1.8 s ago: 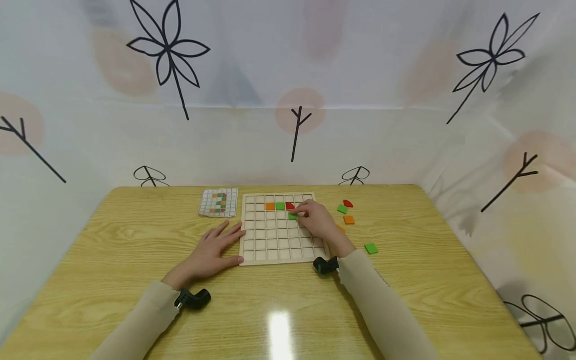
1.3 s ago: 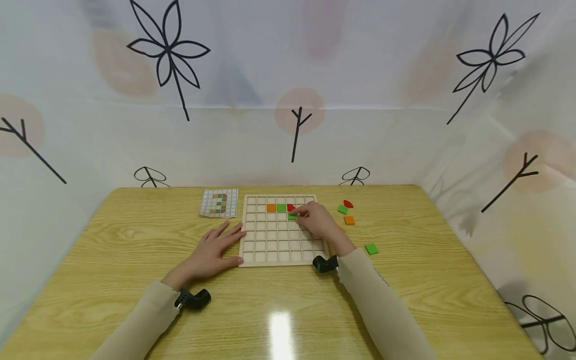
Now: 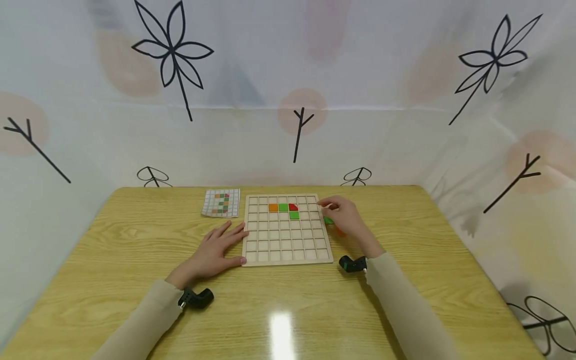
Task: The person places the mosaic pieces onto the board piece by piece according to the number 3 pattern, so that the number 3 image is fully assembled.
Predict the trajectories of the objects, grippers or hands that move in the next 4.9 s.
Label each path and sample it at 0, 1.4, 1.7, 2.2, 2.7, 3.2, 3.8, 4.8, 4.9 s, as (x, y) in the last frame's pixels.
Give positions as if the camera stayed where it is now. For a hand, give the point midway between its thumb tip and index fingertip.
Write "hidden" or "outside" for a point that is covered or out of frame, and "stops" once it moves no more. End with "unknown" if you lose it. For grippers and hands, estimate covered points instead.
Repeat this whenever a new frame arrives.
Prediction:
orange square tile: hidden (351, 220) (351, 220) (350, 221) (351, 220) (351, 220) (342, 218) (303, 221) (300, 223)
right hand: (328, 208) (361, 220) (359, 221) (357, 221) (359, 221) (359, 220) (349, 220) (310, 223) (308, 224)

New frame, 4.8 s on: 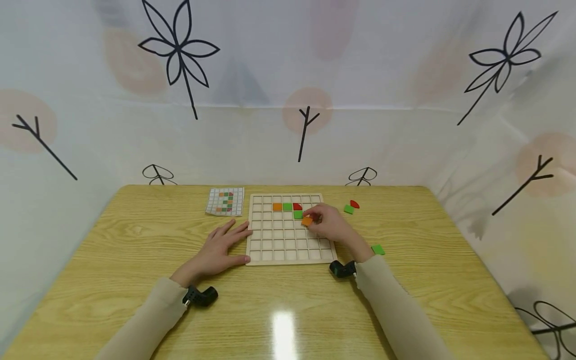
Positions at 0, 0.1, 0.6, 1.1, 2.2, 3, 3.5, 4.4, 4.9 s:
right hand: (314, 223) (312, 224) (312, 226) (310, 226) (308, 225) (309, 224) (309, 223) (337, 214) (342, 220)

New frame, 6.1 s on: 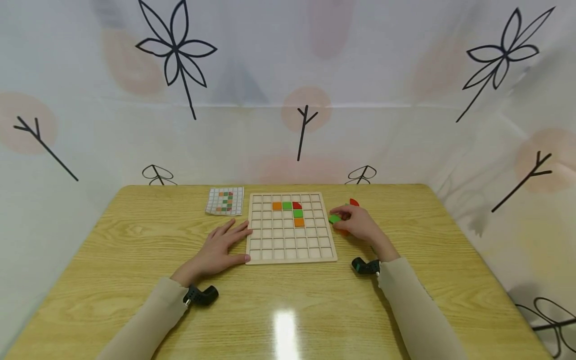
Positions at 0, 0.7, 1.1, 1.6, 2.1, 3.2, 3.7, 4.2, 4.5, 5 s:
green square tile: (335, 219) (334, 218) (332, 217) (321, 217) (307, 219) (291, 221) stops
right hand: (340, 220) (340, 219) (340, 218) (327, 219) (313, 220) (299, 223) (298, 224) (296, 224) (296, 224) (300, 219)

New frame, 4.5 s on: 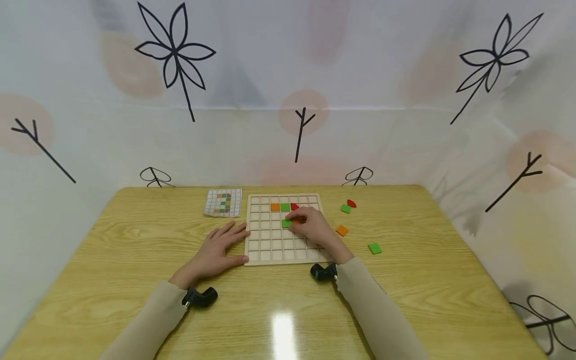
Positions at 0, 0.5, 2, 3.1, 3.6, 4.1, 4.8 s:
green square tile: (374, 249) (374, 249) (374, 249) (374, 248) (373, 246) (373, 244) (366, 240)
right hand: (295, 225) (298, 220) (382, 235) (383, 246) (380, 246) (380, 246) (374, 241)

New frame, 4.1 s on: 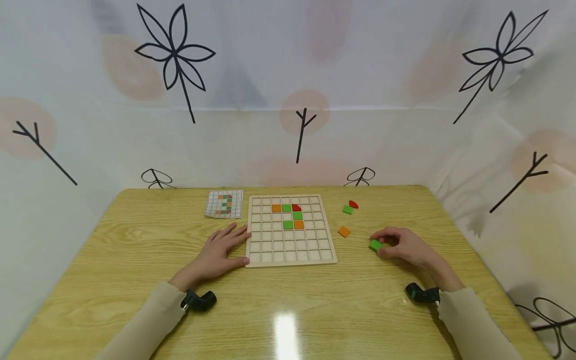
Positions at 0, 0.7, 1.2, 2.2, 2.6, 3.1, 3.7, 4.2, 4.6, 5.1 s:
green square tile: (375, 245) (368, 242) (348, 240) (307, 234) (303, 234) stops
right hand: (383, 247) (377, 243) (355, 242) (315, 234) (311, 235) (308, 237) (308, 236) (314, 228) (338, 213) (363, 207)

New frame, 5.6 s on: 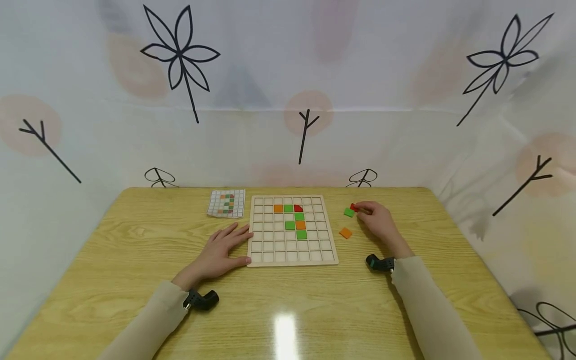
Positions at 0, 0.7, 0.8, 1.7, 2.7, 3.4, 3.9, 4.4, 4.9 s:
red quarter-circle tile: (355, 207) (356, 208) (356, 209) (354, 211) (360, 209) (353, 207) (329, 220) (310, 236) (305, 244)
right hand: (366, 210) (365, 212) (366, 212) (366, 211) (367, 212) (359, 207) (336, 223) (318, 238) (312, 245)

